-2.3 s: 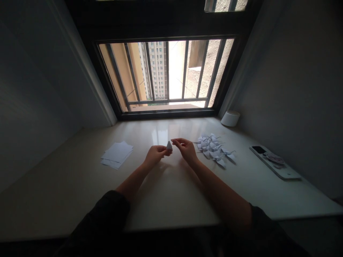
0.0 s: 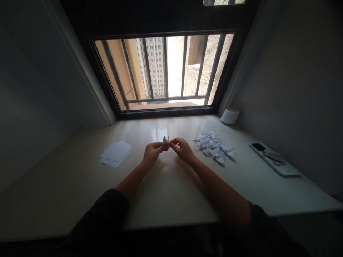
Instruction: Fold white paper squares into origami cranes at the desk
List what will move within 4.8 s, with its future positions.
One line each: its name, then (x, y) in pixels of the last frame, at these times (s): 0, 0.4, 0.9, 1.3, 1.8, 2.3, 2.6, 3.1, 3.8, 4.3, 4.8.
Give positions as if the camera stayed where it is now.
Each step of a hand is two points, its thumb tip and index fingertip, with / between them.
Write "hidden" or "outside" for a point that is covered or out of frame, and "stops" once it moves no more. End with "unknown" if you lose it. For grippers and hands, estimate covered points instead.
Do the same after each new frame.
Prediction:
right hand: (169, 144)/(169, 145) (171, 144)/(170, 145) (171, 143)/(170, 146) (172, 143)/(171, 145) (172, 143)/(172, 145) (175, 138)/(175, 137) (174, 141)/(173, 137) (173, 142)/(172, 139) stops

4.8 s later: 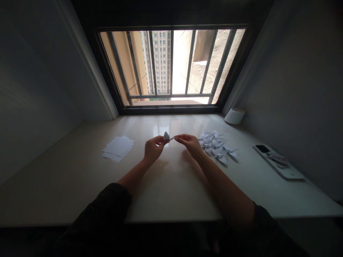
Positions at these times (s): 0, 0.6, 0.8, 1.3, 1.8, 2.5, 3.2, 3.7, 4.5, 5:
right hand: (176, 139)/(175, 137) (176, 138)/(177, 137) (177, 137)/(176, 137) (177, 139)/(175, 137) (176, 139)/(176, 139) (178, 137)/(177, 137) (176, 137)/(175, 137) (174, 139)/(174, 141) (171, 142)/(170, 143) (169, 146)/(168, 145)

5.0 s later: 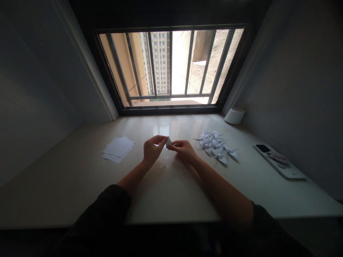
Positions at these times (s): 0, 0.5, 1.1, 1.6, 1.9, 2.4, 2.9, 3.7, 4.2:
right hand: (169, 147)/(168, 146) (170, 143)/(170, 144) (170, 143)/(170, 144) (171, 142)/(171, 143) (171, 141)/(171, 143) (171, 143)/(171, 142) (171, 142)/(171, 143) (171, 141)/(170, 143) (177, 137)/(174, 136)

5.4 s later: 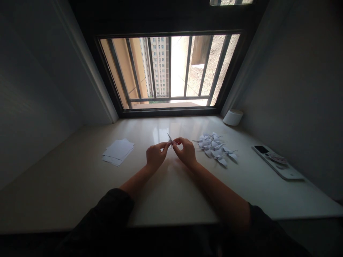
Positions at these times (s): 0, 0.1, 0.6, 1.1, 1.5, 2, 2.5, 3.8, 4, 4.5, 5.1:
right hand: (173, 143)/(174, 143) (172, 143)/(173, 142) (174, 141)/(173, 145) (173, 142)/(173, 149) (174, 141)/(174, 150) (177, 137)/(176, 148) stops

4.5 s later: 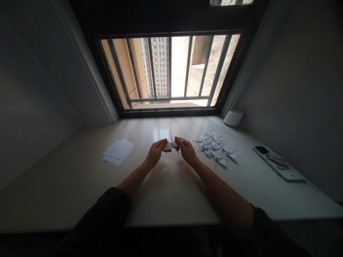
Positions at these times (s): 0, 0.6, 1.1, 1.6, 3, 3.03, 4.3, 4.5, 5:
left hand: (168, 140)/(171, 148) (170, 142)/(169, 142) (170, 143)/(170, 141) (172, 146)/(171, 143) (173, 146)/(171, 144) (173, 145)/(171, 143) (166, 141)/(165, 140) stops
right hand: (176, 138)/(177, 149) (175, 139)/(175, 148) (179, 136)/(175, 134) (175, 142)/(172, 136) (177, 144)/(175, 151) (176, 144)/(174, 151) (172, 141)/(169, 147) (170, 143)/(169, 147) (169, 145)/(168, 146)

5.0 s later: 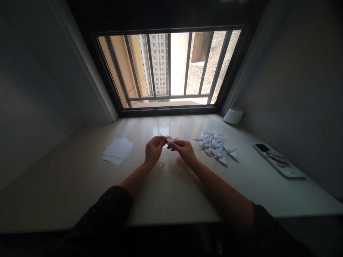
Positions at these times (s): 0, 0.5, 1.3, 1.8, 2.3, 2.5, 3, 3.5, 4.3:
white origami crane: (169, 140) (169, 140) (168, 140) (171, 143) (172, 142) (173, 144) (173, 145) (167, 138) (181, 137)
left hand: (167, 140)/(166, 139) (167, 140)/(166, 139) (163, 138)/(163, 138) (168, 141)/(168, 142) (169, 141)/(170, 146) (171, 142)/(171, 149) (170, 141)/(171, 150) (166, 138)/(167, 144) (161, 135)/(167, 146)
right hand: (169, 144)/(168, 145) (168, 147)/(169, 148) (169, 147)/(167, 147) (178, 135)/(175, 143) (175, 137)/(177, 144) (175, 137)/(176, 146) (176, 137)/(176, 146) (178, 136)/(176, 140) (189, 134)/(190, 134)

